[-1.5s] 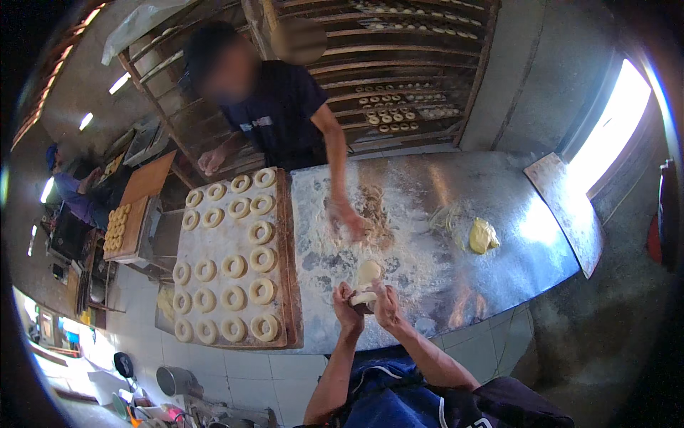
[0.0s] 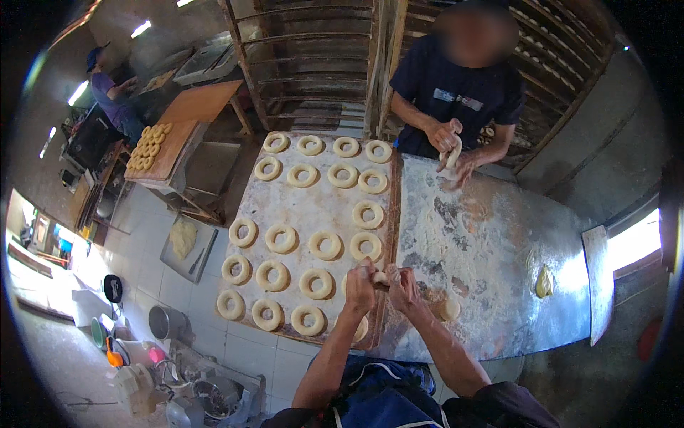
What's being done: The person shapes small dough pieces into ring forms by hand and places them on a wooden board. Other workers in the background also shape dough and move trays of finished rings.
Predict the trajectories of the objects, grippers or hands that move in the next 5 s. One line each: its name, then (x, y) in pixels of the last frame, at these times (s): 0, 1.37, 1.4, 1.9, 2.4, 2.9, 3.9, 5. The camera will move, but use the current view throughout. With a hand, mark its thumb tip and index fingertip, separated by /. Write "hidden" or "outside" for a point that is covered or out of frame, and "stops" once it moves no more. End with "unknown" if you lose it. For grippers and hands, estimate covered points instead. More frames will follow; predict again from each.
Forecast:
pale dough ring: (379, 278) (334, 209) stops
pale dough piece: (447, 308) (454, 311) (456, 311) (476, 314) (493, 335) (489, 319) (432, 302) (386, 297)
left hand: (364, 263)/(371, 274) (402, 256)/(398, 244) (418, 276)/(416, 265) (463, 316)/(460, 308) (481, 334)/(479, 312) (467, 300)/(465, 303) (416, 279)/(417, 285) (363, 260)/(369, 270)
right hand: (384, 280)/(386, 276) (449, 315)/(458, 307) (448, 314)/(457, 307) (467, 319)/(479, 299) (492, 316)/(484, 302) (487, 297)/(469, 314) (435, 285)/(431, 285) (404, 264)/(389, 276)

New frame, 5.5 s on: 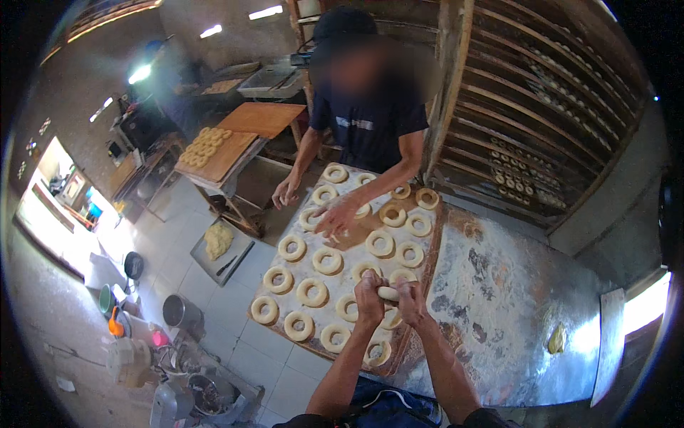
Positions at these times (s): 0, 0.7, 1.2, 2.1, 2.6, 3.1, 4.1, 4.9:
pale dough piece: (389, 293) (329, 227) (335, 223) (344, 204) (344, 204) hidden hidden hidden
pale dough piece: hidden hidden hidden hidden hidden (371, 345) (483, 354) (489, 364)
pale dough disc: hidden hidden hidden hidden hidden (349, 337) (461, 349) (461, 349)
left hand: (370, 275)/(374, 286) (321, 228)/(328, 235) (337, 232)/(329, 230) (235, 303)/(235, 302) (279, 343)/(280, 338) (346, 344)/(344, 327) (482, 360)/(478, 352) (497, 353)/(490, 351)
right hand: (407, 283)/(401, 282) (346, 249)/(358, 237) (404, 284)/(419, 265) (463, 333)/(470, 318) (436, 350)/(434, 342) (376, 355)/(376, 340) (483, 361)/(492, 355) (494, 353)/(478, 364)

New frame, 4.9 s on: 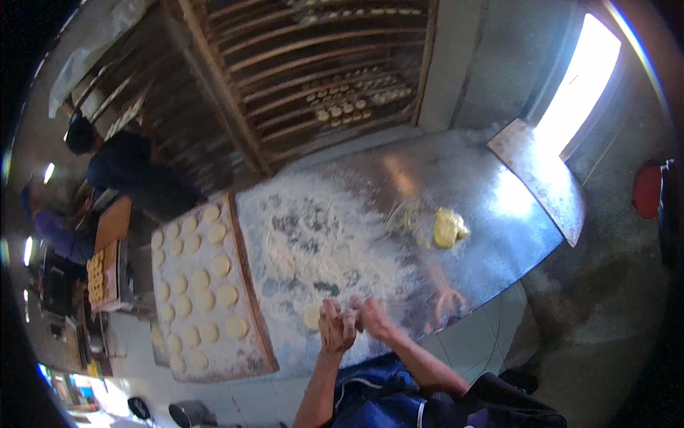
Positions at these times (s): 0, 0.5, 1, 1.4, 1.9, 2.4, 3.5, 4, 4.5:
pale dough piece: (351, 317) (319, 318) (285, 331) (264, 352) (248, 357) stops
pale dough piece: (208, 332) (208, 332) (208, 332) (208, 332) (208, 332) (212, 329) (315, 317) stops
pale dough piece: (236, 327) (236, 327) (236, 327) (236, 327) (236, 327) (241, 328) (361, 312) (354, 325) (321, 320)
left hand: (343, 306)/(340, 305) (309, 303)/(312, 314) (265, 318)/(278, 325) (253, 342)/(262, 350) (240, 355)/(236, 354) (211, 330)/(201, 322) (360, 316)/(358, 312) (352, 330)/(342, 313) (301, 310)/(308, 317)
right hand: (352, 301)/(351, 317) (323, 302)/(328, 318) (288, 322)/(302, 332) (255, 349)/(258, 352) (284, 346)/(284, 331) (250, 331)/(243, 319) (368, 318)/(375, 303) (357, 309)/(348, 309) (327, 302)/(324, 317)

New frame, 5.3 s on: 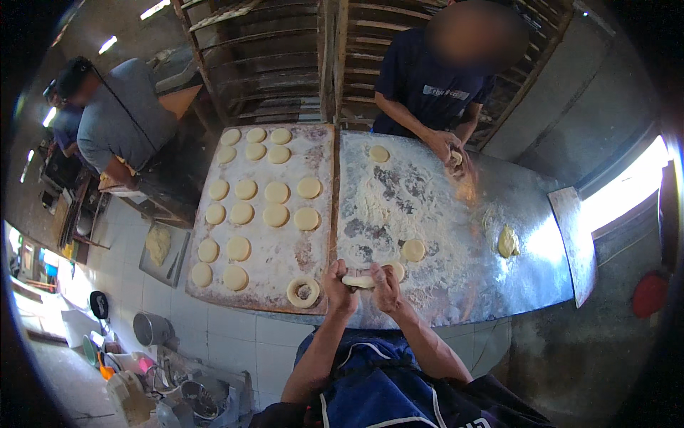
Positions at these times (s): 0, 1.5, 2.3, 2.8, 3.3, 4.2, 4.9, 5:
pale dough piece: (393, 272) (390, 266) (410, 275) (391, 266) (350, 269) (306, 280) (281, 288) (276, 289)
pale dough piece: (358, 281) (306, 255) stops
left hand: (337, 261)/(343, 275) (379, 270)/(374, 261) (408, 275)/(402, 256) (378, 249)/(381, 257) (336, 257)/(338, 269) (290, 265)/(295, 277) (260, 276)/(271, 286) (252, 280)/(265, 289)
right hand: (368, 266)/(368, 283) (392, 275)/(402, 267) (413, 276)/(409, 254) (397, 245)/(391, 268) (349, 261)/(352, 275) (309, 272)/(312, 277) (283, 279)/(291, 287) (273, 287)/(282, 288)

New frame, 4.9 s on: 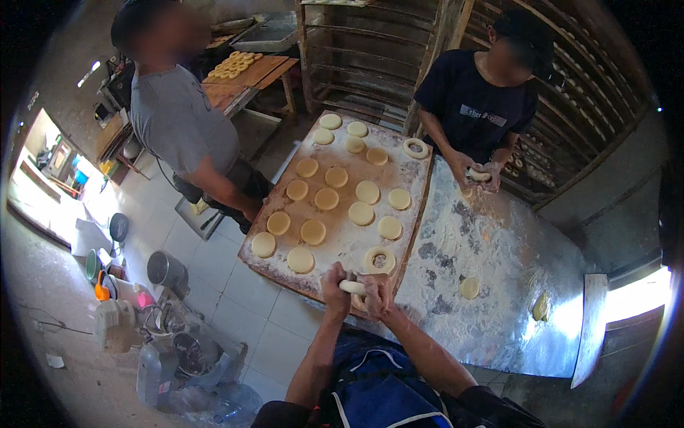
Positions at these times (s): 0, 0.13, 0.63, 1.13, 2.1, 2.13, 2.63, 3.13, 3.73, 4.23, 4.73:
pale dough piece: (354, 287) (348, 285) (330, 283) stops
pale dough piece: (300, 260) (300, 260) (300, 260) (302, 259) (451, 296) stops
pale dough piece: (313, 232) (313, 232) (313, 232) (312, 235) (473, 318) (473, 318) (483, 324) (475, 308) (445, 300) (419, 296) (392, 289)
left hand: (334, 268)/(340, 280) (323, 269)/(331, 281) (320, 277)/(312, 273) (301, 258)/(291, 250) (470, 321)/(467, 315) (470, 321)/(468, 315) (476, 333)/(480, 306) (474, 298)/(469, 297) (425, 278)/(430, 288) (394, 272)/(402, 283) (371, 264)/(380, 279)
right hand: (361, 279)/(360, 288) (349, 283)/(353, 286) (340, 270)/(348, 239) (315, 242)/(312, 224) (471, 327)/(478, 321) (471, 327)/(479, 319) (499, 324)/(491, 307) (488, 296)/(469, 302) (458, 294)/(442, 299) (443, 291)/(421, 293) (417, 283)/(395, 287)

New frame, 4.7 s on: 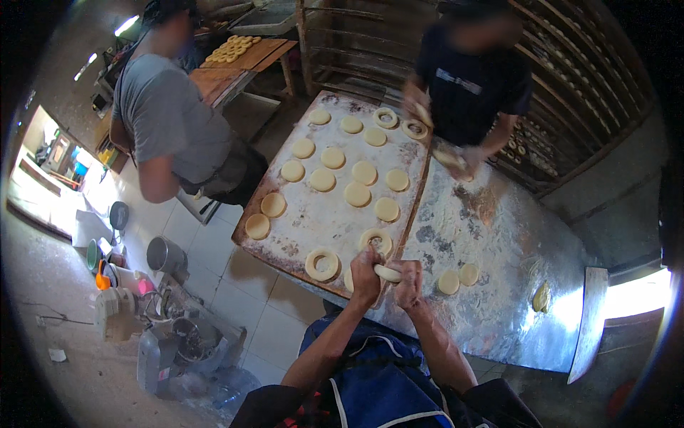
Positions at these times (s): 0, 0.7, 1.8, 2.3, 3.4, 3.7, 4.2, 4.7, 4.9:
pale dough piece: (449, 281) (449, 281) (454, 285) (460, 294) (381, 269) (354, 270) (308, 256) (288, 250) (288, 250)
pale dough piece: (387, 273) (341, 230) stops
left hand: (365, 246)/(375, 262) (322, 212)/(316, 217) (453, 290)/(455, 282) (462, 295)/(462, 277) (358, 254)/(366, 264) (329, 250)/(336, 261) (286, 242)/(298, 254) (270, 242)/(267, 242) (277, 246)/(271, 243)
right hand: (413, 267)/(390, 271) (362, 242)/(384, 216) (457, 293)/(471, 275) (479, 282)/(466, 279) (392, 265)/(386, 268) (363, 267)/(361, 259) (316, 254)/(319, 259) (299, 239)/(309, 215) (282, 210)/(283, 192)

